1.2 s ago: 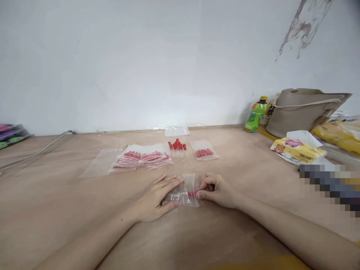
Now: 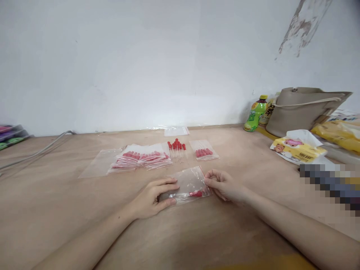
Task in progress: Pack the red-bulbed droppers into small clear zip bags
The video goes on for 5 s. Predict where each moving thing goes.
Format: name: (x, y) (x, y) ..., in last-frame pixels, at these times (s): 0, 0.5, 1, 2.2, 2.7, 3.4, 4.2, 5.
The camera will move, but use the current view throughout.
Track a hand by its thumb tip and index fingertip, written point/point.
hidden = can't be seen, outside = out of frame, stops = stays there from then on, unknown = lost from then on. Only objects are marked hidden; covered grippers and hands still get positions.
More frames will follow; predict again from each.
red-bulbed dropper: (185, 151) (185, 151) (193, 148) (196, 184) (189, 190) stops
red-bulbed dropper: hidden hidden hidden hidden hidden (179, 149) (217, 164) (195, 183)
left hand: (174, 201)/(181, 187) (172, 197)/(183, 189) (172, 200)/(180, 189) (173, 201)/(180, 181) (173, 200)/(181, 184) (174, 201)/(182, 186) (174, 200)/(181, 185) (175, 200)/(182, 180)
right hand: (203, 179)/(206, 181) (192, 152)/(192, 149) (191, 151)/(194, 139) (210, 185)/(207, 181) (203, 185)/(201, 185) (176, 147)/(179, 145) (213, 160)/(221, 151) (205, 177)/(202, 177)

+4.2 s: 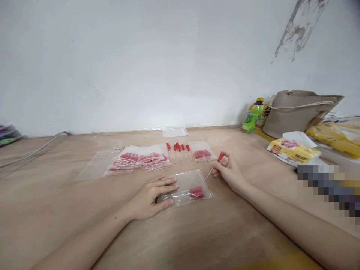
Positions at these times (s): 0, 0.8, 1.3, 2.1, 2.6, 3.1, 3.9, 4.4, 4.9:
red-bulbed dropper: (215, 165) (194, 185) (193, 183) (194, 182) (186, 183) stops
red-bulbed dropper: (190, 152) (190, 152) (190, 152) (190, 152) (190, 152) (190, 152) (203, 157) (213, 159) (196, 175)
right hand: (212, 161)/(220, 152) (204, 179)/(201, 178) (206, 177)/(202, 177) (202, 184)/(195, 178) (200, 187)/(192, 175) (202, 183)/(194, 172) (187, 153)/(188, 142) (211, 155)/(217, 147) (204, 171)/(205, 169)

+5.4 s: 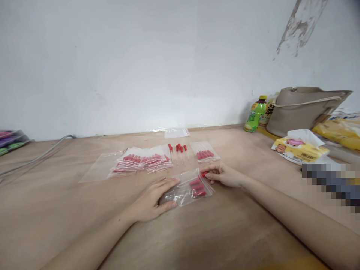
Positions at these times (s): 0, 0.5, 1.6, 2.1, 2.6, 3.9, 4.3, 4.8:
red-bulbed dropper: (197, 178) (189, 181) (185, 182) (185, 182) (186, 183) hidden hidden hidden
red-bulbed dropper: (186, 152) (186, 152) (186, 152) (186, 152) (186, 152) (186, 152) (186, 152) (211, 155)
left hand: (176, 204)/(181, 181) (176, 204)/(182, 181) (176, 203)/(182, 182) (176, 204)/(182, 183) (176, 204)/(182, 183) (175, 204)/(184, 187) stops
right hand: (203, 177)/(199, 174) (198, 174)/(201, 174) (201, 183)/(194, 170) (198, 178)/(198, 173) (197, 180)/(196, 177) (200, 163)/(202, 164) (185, 153)/(186, 151) (209, 150)/(213, 139)

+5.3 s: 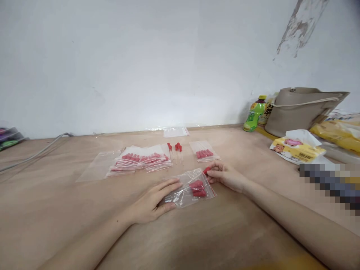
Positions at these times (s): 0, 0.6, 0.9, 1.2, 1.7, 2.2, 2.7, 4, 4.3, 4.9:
clear zip bag: (190, 188) (189, 187) (189, 187) (189, 187) (188, 188) (189, 187) (199, 176) hidden (195, 151) (195, 151)
clear zip bag: (98, 166) (98, 166) (98, 166) (98, 166) (98, 166) (98, 166) (98, 166) (104, 161) (99, 155) (187, 187)
red-bulbed dropper: (200, 177) (189, 181) (187, 182) (187, 182) (185, 182) (184, 181) (193, 167) hidden hidden hidden
red-bulbed dropper: hidden hidden hidden hidden hidden hidden hidden (184, 152) (191, 153) (211, 158)
right hand: (208, 172)/(210, 170) (198, 174)/(198, 178) (199, 173)/(203, 181) (199, 181)/(197, 185) (197, 179)/(202, 186) (200, 167)/(200, 171) (207, 162)/(202, 163) (182, 150)/(183, 152) (176, 149)/(179, 151) (209, 156)/(217, 146)

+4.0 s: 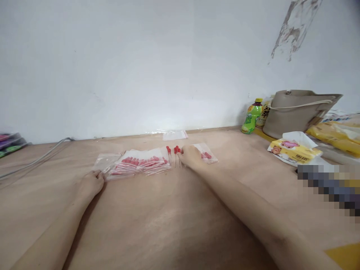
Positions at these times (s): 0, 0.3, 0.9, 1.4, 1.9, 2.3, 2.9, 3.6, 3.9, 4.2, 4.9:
clear zip bag: (105, 165) (100, 159) (185, 190) (185, 188) stops
red-bulbed dropper: (183, 154) (190, 156) (209, 161) (209, 169) (201, 186) (198, 184) (191, 190) (189, 191) (187, 196) stops
left hand: (106, 172)/(104, 177) (96, 171)/(95, 176) (174, 203)/(182, 189) (173, 201)/(181, 188) (173, 202)/(181, 186) (173, 201)/(182, 188) (175, 202)/(183, 189) (175, 203)/(183, 188) (175, 203)/(183, 191) (174, 203)/(182, 192) unknown
right hand: (181, 153)/(182, 155) (175, 152)/(179, 154) (207, 158)/(216, 149) (208, 168)/(213, 159) (212, 185)/(210, 182) (207, 184)/(207, 184) (201, 187)/(202, 189) (198, 184)/(201, 187) (201, 180)/(203, 177) (194, 157)/(194, 159) (184, 155)/(185, 148)

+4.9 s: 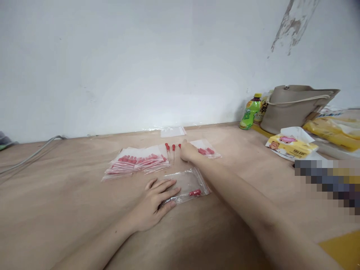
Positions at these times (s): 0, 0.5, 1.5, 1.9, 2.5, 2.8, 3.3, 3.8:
red-bulbed dropper: (182, 150) (213, 165) (187, 186) (185, 189) stops
red-bulbed dropper: (174, 152) (174, 152) (174, 152) (174, 152) (200, 154) (212, 154) (199, 176) (196, 179)
right hand: (183, 152)/(183, 145) (215, 159)/(222, 153) (200, 181)/(201, 185) (200, 165)/(199, 167) unknown

